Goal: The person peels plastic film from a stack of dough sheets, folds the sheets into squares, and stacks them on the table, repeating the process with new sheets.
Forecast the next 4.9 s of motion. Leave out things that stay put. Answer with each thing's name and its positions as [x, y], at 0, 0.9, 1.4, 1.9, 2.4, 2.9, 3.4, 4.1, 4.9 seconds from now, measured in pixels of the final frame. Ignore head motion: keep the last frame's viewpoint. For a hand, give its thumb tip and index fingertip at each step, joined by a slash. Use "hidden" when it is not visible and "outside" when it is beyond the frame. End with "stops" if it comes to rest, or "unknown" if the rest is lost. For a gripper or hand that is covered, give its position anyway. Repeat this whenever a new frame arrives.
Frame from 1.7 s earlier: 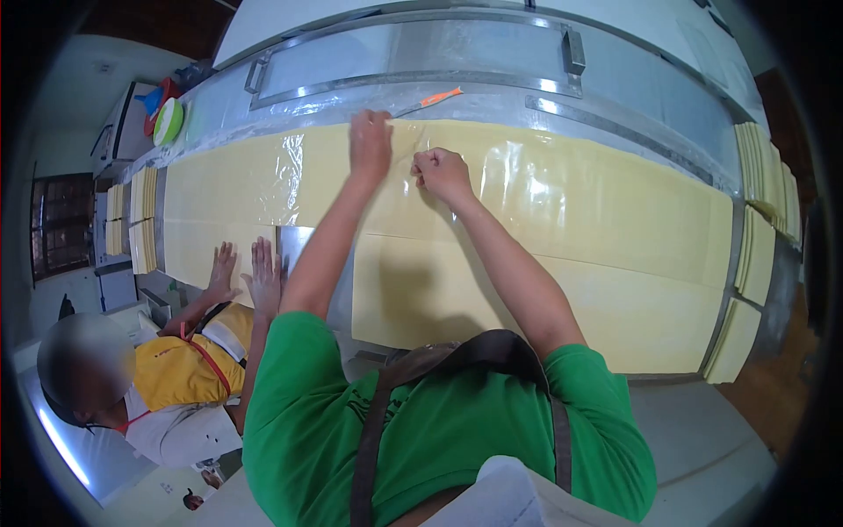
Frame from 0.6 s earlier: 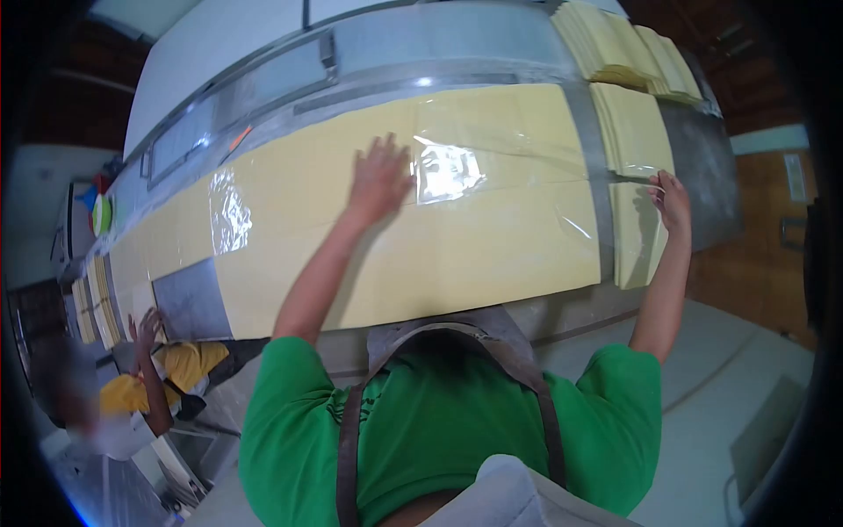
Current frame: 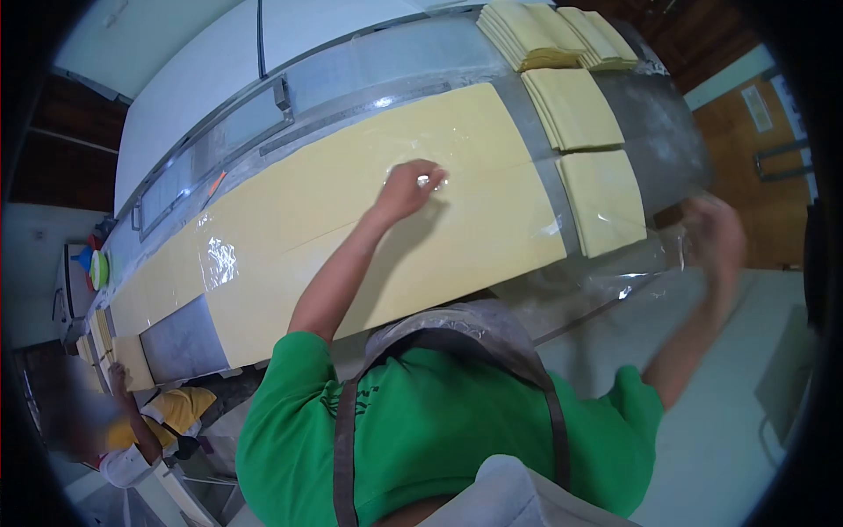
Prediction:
clear plastic film: [599, 263] [322, 321] [305, 308] [294, 317] [316, 292] [372, 276] [382, 277] [327, 297] [251, 330]
yellow dough sheet: [395, 263] [395, 263] [395, 263] [395, 263] [395, 263] [395, 263] [392, 256] [418, 250] [360, 275]
left hand: [445, 172]/[440, 171] [225, 328]/[228, 327] [221, 321]/[216, 316] [216, 333]/[202, 331] [238, 317]/[222, 307] [240, 317]/[223, 307] [401, 268]/[394, 250] [407, 269]/[382, 245] [283, 291]/[294, 282]
right hand: [704, 206]/[704, 201] [446, 252]/[461, 228] [476, 250]/[484, 241] [352, 268]/[354, 236] [411, 279]/[419, 247] [528, 224]/[549, 209] [559, 222]/[561, 222] [465, 242]/[476, 230] [333, 283]/[348, 266]

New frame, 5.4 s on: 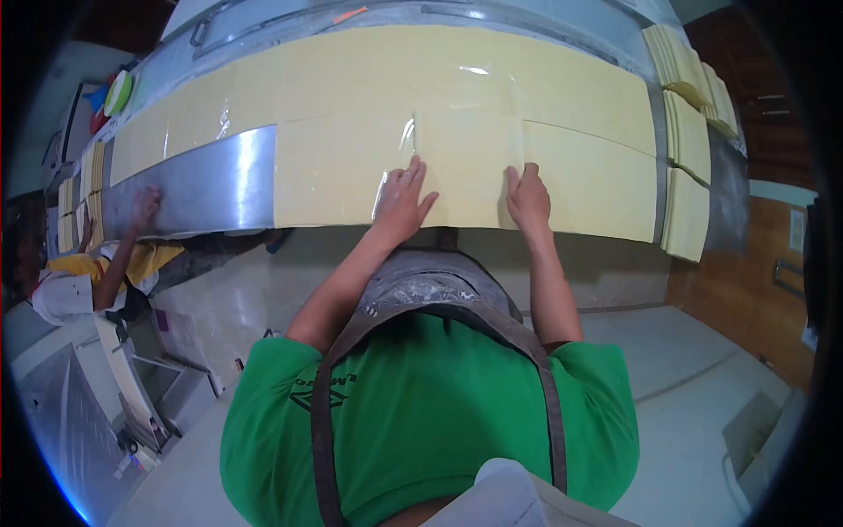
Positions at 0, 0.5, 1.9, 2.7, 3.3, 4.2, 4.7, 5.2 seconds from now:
clear plastic film: [375, 174] [288, 182] [276, 204] hidden hidden hidden hidden hidden
clear plastic film: [468, 72] [468, 72] [468, 72] [468, 72] [468, 72] [468, 72] [468, 72] [481, 89]
yellow dough sheet: [464, 171] [349, 171] [327, 184] [376, 169] [391, 174] [687, 219] stops
yellow dough sheet: [474, 72] [474, 72] [474, 72] [474, 72] [474, 72] [474, 72] [490, 86] [497, 90]
left hand: [435, 190]/[422, 157] [321, 152]/[355, 142] [262, 174]/[275, 189] [359, 165]/[352, 130] [367, 163]/[358, 158] [700, 209]/[691, 204] [656, 151]/[648, 160] [557, 56]/[546, 69]
right hand: [514, 167]/[525, 171] [375, 217]/[364, 169] [275, 237]/[274, 218] [403, 159]/[431, 134] [414, 163]/[430, 159] [711, 213]/[708, 221] [654, 135]/[661, 134] [645, 114]/[645, 110]

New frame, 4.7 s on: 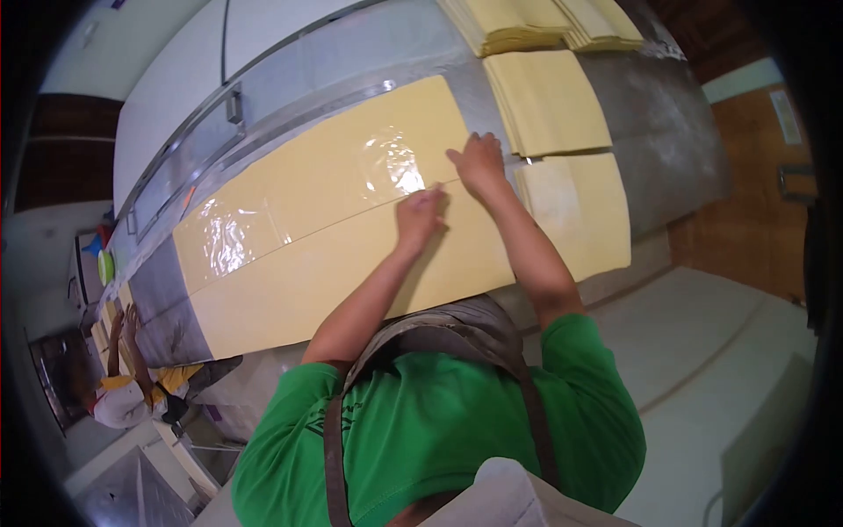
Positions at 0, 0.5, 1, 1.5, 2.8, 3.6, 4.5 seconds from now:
clear plastic film: [316, 178] [314, 184] [289, 201] [268, 213] [231, 227] [239, 233] hidden
yellow dough sheet: [323, 175] [319, 181] [348, 170] [305, 186] [231, 225] [239, 224] [228, 230]
left hand: [437, 184]/[441, 196] [279, 171]/[295, 175] [300, 185]/[282, 166] [220, 193]/[240, 196] [188, 237]/[199, 223] [160, 288]/[173, 288] [197, 240]/[189, 222]
right hand: [456, 148]/[475, 135] [396, 150]/[398, 144] [355, 156]/[373, 144] [252, 182]/[265, 178] [208, 269]/[191, 250] [188, 289]/[188, 282] [207, 247]/[205, 231]

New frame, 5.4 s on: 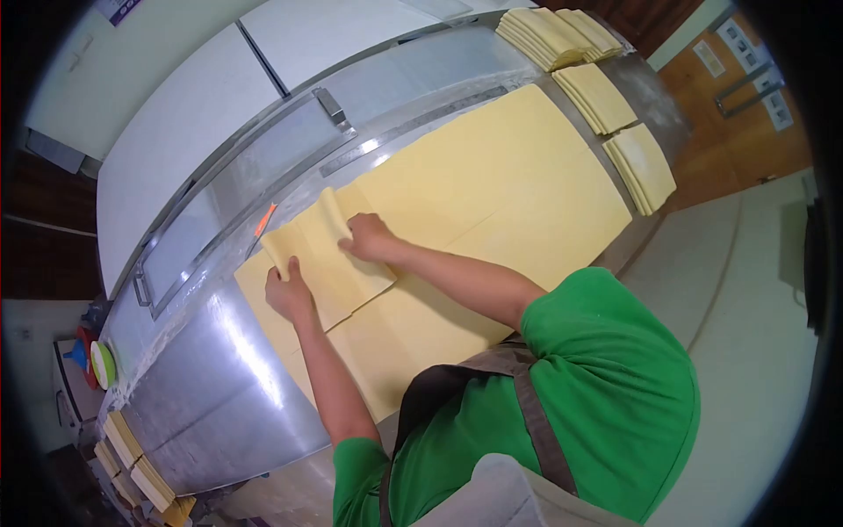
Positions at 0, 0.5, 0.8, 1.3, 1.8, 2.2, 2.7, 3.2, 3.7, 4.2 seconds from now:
yellow dough sheet: [329, 257] [502, 146] [601, 88] [595, 100] [598, 93] stops
clear plastic film: hidden hidden hidden hidden hidden hidden [471, 108] [392, 240] [379, 234] [368, 228]
clear plastic film: hidden hidden hidden hidden hidden hidden [414, 131] [403, 210] [416, 201] [408, 220]
left hand: [297, 258]/[287, 265] [485, 131]/[474, 135] [596, 70]/[588, 74] [575, 74]/[564, 73] [493, 121]/[497, 133] [525, 92]/[517, 117] [292, 108]/[290, 112] [271, 322]/[262, 321] [230, 259]/[228, 260] [247, 275]/[245, 266]
right hand: [339, 240]/[357, 233] [543, 108]/[536, 108] [631, 61]/[625, 62] [588, 60]/[590, 55] [479, 65]/[479, 64] [496, 64]/[494, 60] [586, 120]/[589, 119] [533, 163]/[516, 150] [535, 166]/[514, 150] [257, 287]/[267, 287]

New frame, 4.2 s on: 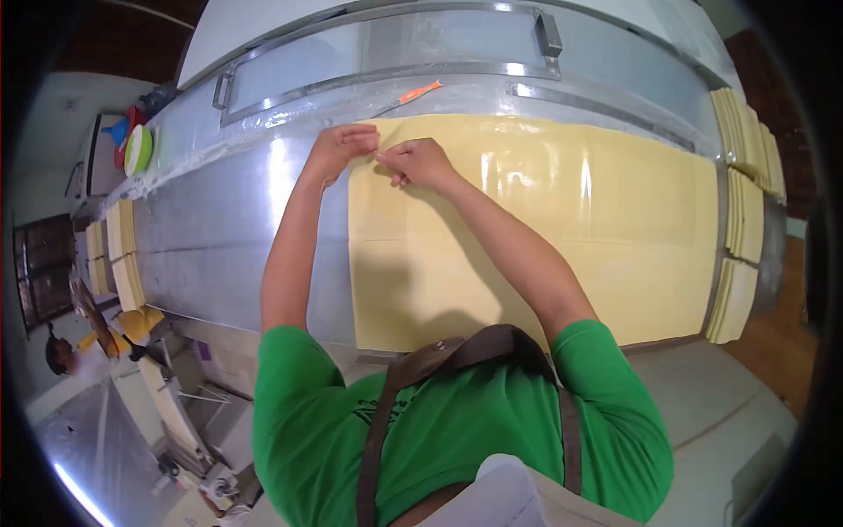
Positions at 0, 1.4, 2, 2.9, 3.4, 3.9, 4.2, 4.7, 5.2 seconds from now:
clear plastic film: [533, 178] [529, 177] [532, 195] [709, 343] [720, 416] [553, 316] [530, 321] [586, 339] [544, 306]
clear plastic film: [533, 178] [525, 175] [551, 153] stops
left hand: [373, 137]/[373, 126] [363, 129]/[353, 121] [415, 162]/[393, 138] [670, 234]/[671, 206] [698, 386]/[723, 351] [407, 297]/[396, 288] [379, 299]/[366, 282] [377, 276]/[359, 252] [367, 299]/[341, 286]
right hand: [381, 157]/[388, 162] [415, 168]/[417, 177] [531, 212]/[527, 215] [765, 424]/[766, 416] [721, 378]/[718, 364] [656, 334]/[669, 335] [659, 349]/[641, 345] [720, 328]/[731, 307] [677, 304]/[683, 292]

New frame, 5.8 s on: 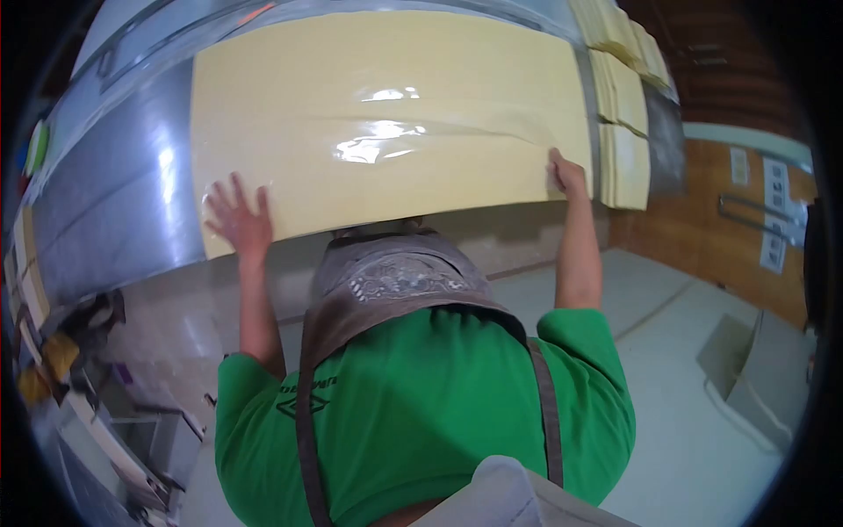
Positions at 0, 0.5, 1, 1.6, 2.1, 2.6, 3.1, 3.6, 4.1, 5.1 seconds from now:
clear plastic film: [382, 161] [433, 160] [442, 157] [464, 159] [477, 166] [438, 156] [422, 153] [482, 168] [423, 161] [298, 175]
yellow dough sheet: [389, 167] [389, 167] [389, 167] [389, 167] [389, 167] [389, 167] [389, 167] [406, 145] [418, 138] [389, 152]
left hand: [261, 188]/[234, 171] [263, 190]/[246, 168] [268, 187]/[237, 174] [278, 172]/[240, 155] [529, 181]/[529, 156] [354, 139]/[315, 129] [302, 154]/[260, 153] [524, 168]/[519, 157] [504, 152]/[479, 128] [369, 138]/[371, 140]
right hand: [551, 145]/[553, 165] [555, 152]/[561, 152] [535, 184]/[552, 164] [556, 171]/[578, 160] [591, 181]/[597, 183] [596, 181]/[595, 181] [594, 178]/[593, 178] [601, 181]/[599, 180] [534, 162]/[547, 152] [429, 153]/[453, 137]

